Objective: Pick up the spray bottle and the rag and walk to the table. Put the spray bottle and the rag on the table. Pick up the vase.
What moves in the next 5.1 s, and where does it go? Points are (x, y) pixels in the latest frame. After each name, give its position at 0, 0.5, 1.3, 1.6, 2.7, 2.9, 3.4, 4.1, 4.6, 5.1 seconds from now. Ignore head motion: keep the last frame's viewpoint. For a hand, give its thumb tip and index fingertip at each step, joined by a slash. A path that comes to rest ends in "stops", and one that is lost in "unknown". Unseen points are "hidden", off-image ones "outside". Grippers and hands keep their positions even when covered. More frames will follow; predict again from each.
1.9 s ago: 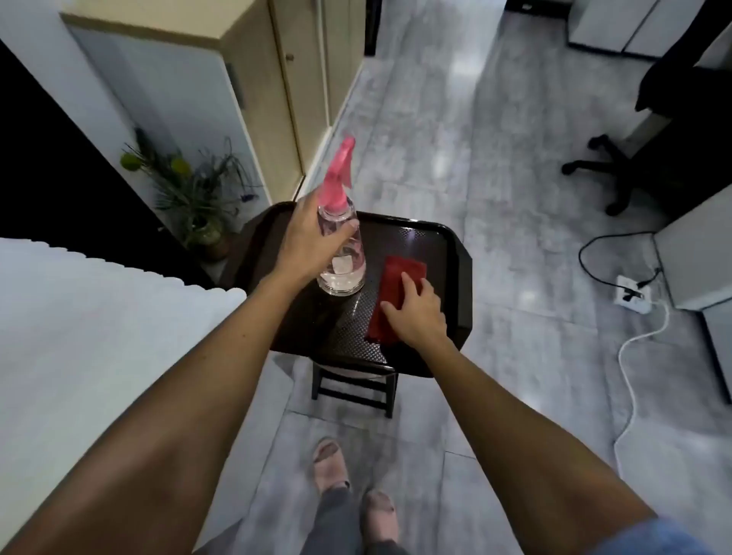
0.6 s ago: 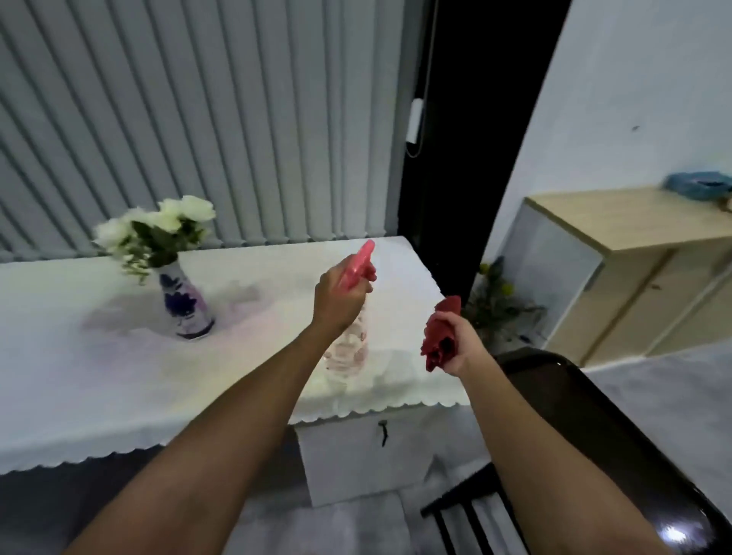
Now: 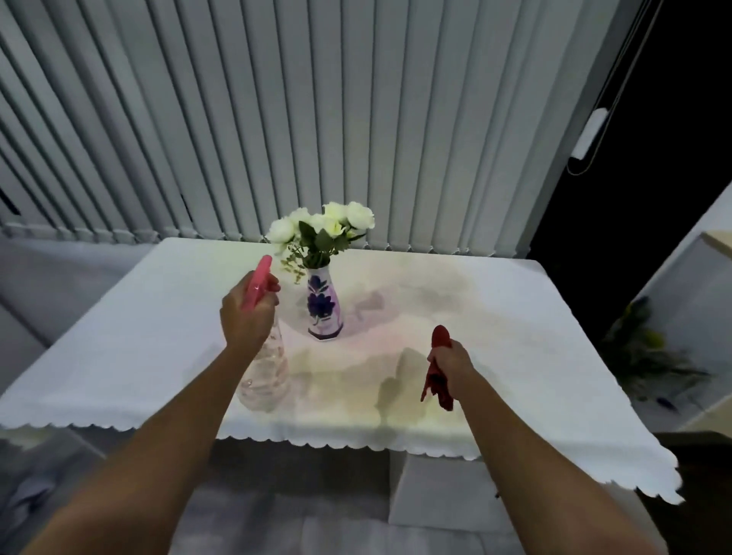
clear spray bottle with pink trigger: (262, 349) (239, 315) (230, 309) (228, 314) (238, 288) (237, 279) (217, 312) (198, 286) (195, 280) (196, 277)
dark red rag: (439, 367) (395, 352) (395, 359) (395, 359) (395, 359) (395, 359) (395, 359) (395, 359) (395, 359) (394, 352)
blue and white vase with white flowers: (321, 286) (321, 286) (320, 285) (325, 265) (334, 174) (331, 182) (332, 183) (318, 282) (315, 283) (319, 288)
left hand: (274, 296)/(282, 272) (255, 280)/(261, 270) (246, 270)/(253, 266) (241, 256)/(256, 262) (266, 205)/(275, 195) (258, 194)/(267, 186) (255, 234)/(266, 223) (204, 238)/(200, 258) (205, 274)/(176, 276) (316, 308)/(301, 287)
right hand: (435, 359)/(435, 354) (385, 356)/(405, 337) (307, 283)/(319, 272) (314, 248)/(326, 249) (325, 147)/(332, 149) (324, 159)/(325, 161) (321, 157)/(328, 158) (303, 273)/(314, 265) (305, 279)/(307, 267) (375, 331)/(399, 320)

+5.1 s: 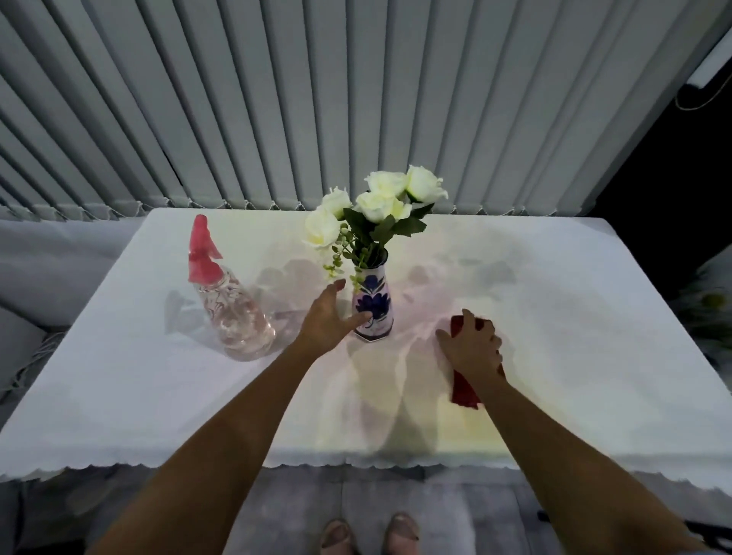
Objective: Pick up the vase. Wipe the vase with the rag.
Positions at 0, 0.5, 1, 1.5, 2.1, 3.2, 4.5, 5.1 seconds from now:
dark red rag: (470, 360) (476, 352) (436, 236) (481, 130) (480, 116) (484, 3) outside outside
blue and white vase with white flowers: (369, 284) (371, 280) (367, 156) outside (360, 11) (389, 26) (415, 4) outside
left hand: (370, 312)/(344, 281) (384, 317)/(367, 294) (391, 194)/(377, 178) (400, 33)/(385, 45) (391, 50)/(384, 64) (403, 84)/(400, 92) (437, 137)/(417, 91) (399, 89)/(394, 74)
right hand: (441, 332)/(465, 314) (467, 348)/(478, 320) (434, 237)/(456, 192) (460, 119)/(488, 70) (444, 133)/(462, 70) (441, 42)/outside outside (436, 17)/outside

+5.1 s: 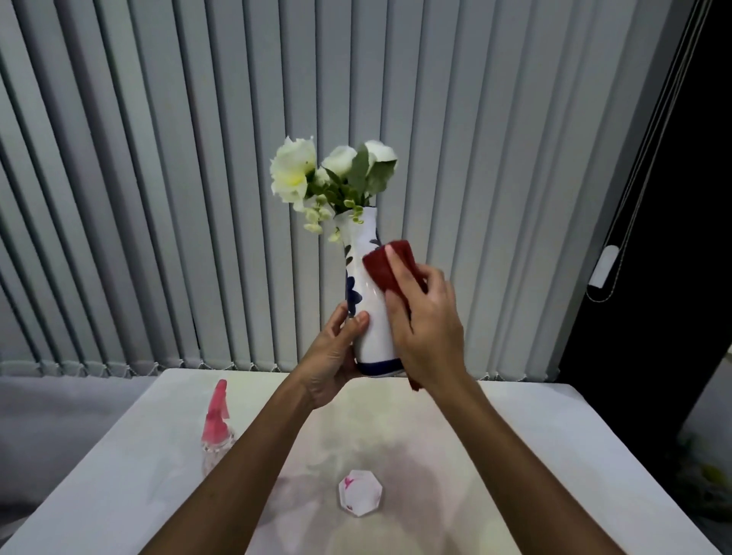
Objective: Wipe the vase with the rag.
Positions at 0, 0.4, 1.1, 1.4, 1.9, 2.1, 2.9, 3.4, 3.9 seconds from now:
dark red rag: (393, 286) (398, 323) (394, 296) (411, 279) (396, 268) (410, 281) (398, 325) (384, 283) (376, 284)
blue and white vase with white flowers: (365, 263) (355, 257) (367, 253) (385, 267) (378, 265) (381, 268) (358, 259) (356, 279) (366, 291)
left hand: (376, 310)/(374, 297) (366, 308)/(368, 302) (358, 299)/(368, 298) (385, 325)/(385, 310) (382, 314)/(385, 306) (390, 330)/(388, 309) (364, 312)/(370, 300) (373, 330)/(373, 316) (377, 341)/(370, 317)
right hand: (392, 284)/(396, 241) (395, 321)/(402, 282) (387, 299)/(396, 255) (410, 256)/(416, 227) (395, 270)/(403, 225) (410, 265)/(414, 236) (399, 299)/(397, 273) (382, 268)/(378, 240) (373, 291)/(378, 248)

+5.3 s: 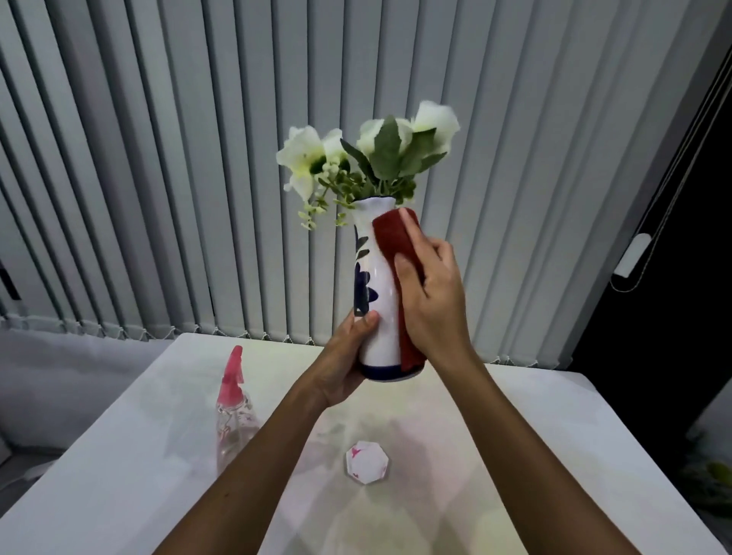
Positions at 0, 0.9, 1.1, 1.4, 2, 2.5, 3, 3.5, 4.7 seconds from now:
dark red rag: (400, 269) (408, 318) (400, 289) (417, 286) (411, 233) (406, 271) (420, 335) (423, 333) (433, 320)
blue and white vase with white flowers: (380, 259) (356, 251) (366, 250) (377, 249) (390, 251) (382, 247) (355, 252) (352, 260) (378, 251)
left hand: (388, 314)/(395, 302) (366, 304)/(380, 293) (369, 299)/(379, 290) (384, 309)/(404, 301) (396, 310)/(391, 290) (380, 302)/(385, 293) (396, 305)/(371, 285) (379, 291)/(371, 292) (372, 282)/(406, 288)
right hand: (403, 252)/(409, 207) (409, 309)/(412, 267) (395, 290)/(396, 249) (413, 266)/(417, 226) (404, 229)/(420, 186) (395, 271)/(414, 225) (416, 328)/(428, 288) (410, 341)/(413, 304) (435, 284)/(436, 254)

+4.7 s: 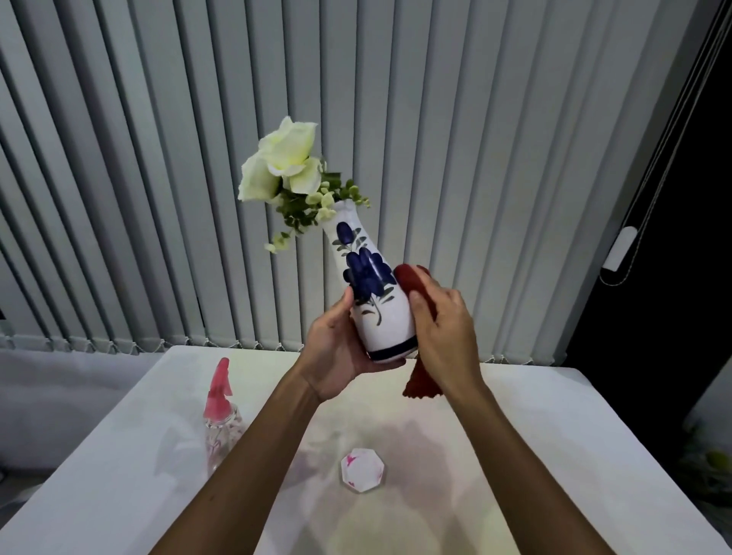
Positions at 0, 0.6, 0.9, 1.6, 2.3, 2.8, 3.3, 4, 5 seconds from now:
dark red rag: (419, 324) (409, 307) (422, 313) (413, 303) (409, 318) (390, 245) (410, 265) (403, 290) (388, 220)
blue and white vase with white flowers: (360, 256) (352, 254) (364, 251) (361, 251) (348, 241) (353, 247) (367, 245) (346, 246) (357, 240)
left hand: (355, 288)/(390, 293) (358, 293)/(385, 292) (369, 304)/(389, 290) (370, 313)/(388, 293) (359, 299)/(372, 284) (366, 306)/(384, 286) (380, 305)/(378, 268) (362, 299)/(370, 276) (365, 319)/(372, 283)
right hand: (418, 287)/(419, 257) (399, 302)/(395, 267) (415, 285)/(411, 254) (409, 309)/(395, 283) (405, 326)/(390, 302) (388, 244)/(368, 215) (403, 268)/(391, 240) (399, 291)/(386, 263) (384, 219)/(371, 189)

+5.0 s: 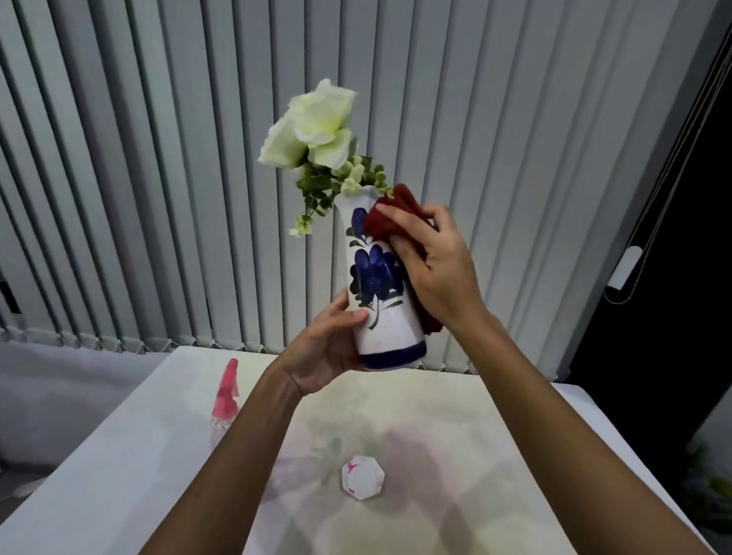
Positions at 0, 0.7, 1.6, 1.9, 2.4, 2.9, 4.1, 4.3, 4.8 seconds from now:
dark red rag: (401, 231) (407, 238) (396, 255) (415, 338) (399, 284) (392, 227) (428, 338) (437, 344) (450, 378)
blue and white vase with white flowers: (371, 249) (368, 236) (367, 242) (359, 249) (367, 252) (384, 258) (371, 268) (374, 265) (406, 272)
left hand: (376, 325)/(383, 291) (372, 312)/(382, 287) (374, 305)/(380, 281) (363, 305)/(369, 281) (379, 316)/(382, 296) (388, 320)/(396, 297) (383, 314)/(394, 308) (380, 305)/(397, 307) (412, 338)/(414, 312)
right hand: (397, 230)/(386, 201) (405, 239)/(390, 210) (394, 264)/(380, 238) (413, 340)/(395, 324) (395, 297)/(382, 270) (390, 234)/(378, 207) (423, 341)/(411, 316) (426, 344)/(423, 314) (458, 327)/(451, 305)

